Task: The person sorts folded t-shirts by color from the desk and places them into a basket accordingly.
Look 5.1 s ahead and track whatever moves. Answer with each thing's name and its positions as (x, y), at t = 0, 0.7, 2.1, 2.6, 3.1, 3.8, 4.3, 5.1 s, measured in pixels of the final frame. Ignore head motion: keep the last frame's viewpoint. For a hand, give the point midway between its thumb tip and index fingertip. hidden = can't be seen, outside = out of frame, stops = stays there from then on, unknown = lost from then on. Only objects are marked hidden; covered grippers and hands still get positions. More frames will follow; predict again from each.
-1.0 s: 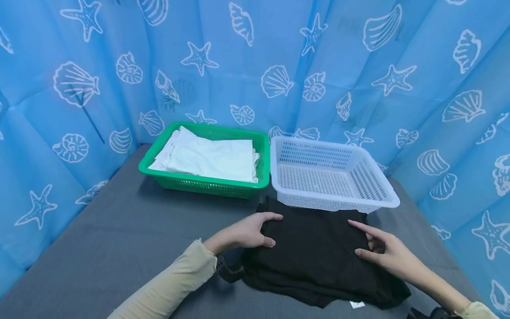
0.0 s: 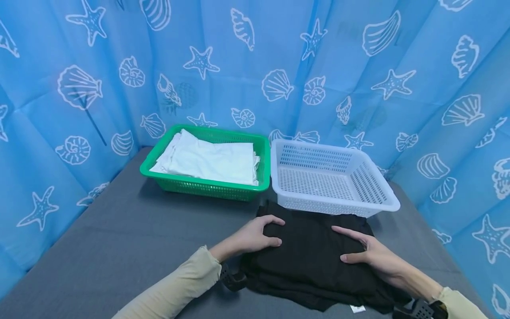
folded black t-shirt: (315, 247) (315, 245) (336, 211) (342, 167) (330, 183) stops
left hand: (287, 233) (290, 230) (299, 195) (305, 150) (294, 150) (286, 186) (261, 209) (279, 224)
right hand: (341, 241) (348, 237) (374, 197) (371, 154) (374, 162) (377, 189) (380, 226) (368, 239)

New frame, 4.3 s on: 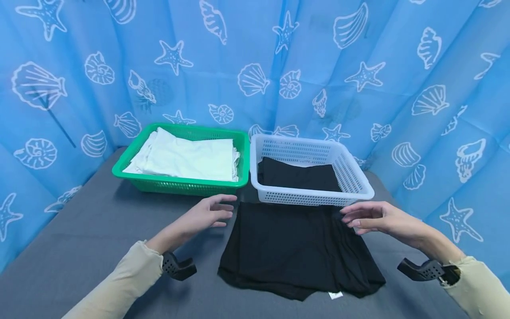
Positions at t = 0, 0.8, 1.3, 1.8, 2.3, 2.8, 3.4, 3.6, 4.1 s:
black t-shirt stack with white tag: (298, 248) (298, 248) (298, 247) (297, 246) (298, 248) (297, 246) (308, 232) (314, 212) (320, 156)
left hand: (239, 205) (258, 219) (268, 232) (260, 230) (262, 225) (260, 222) (264, 212) (268, 193) (281, 141)
right hand: (354, 215) (344, 228) (347, 231) (349, 234) unknown

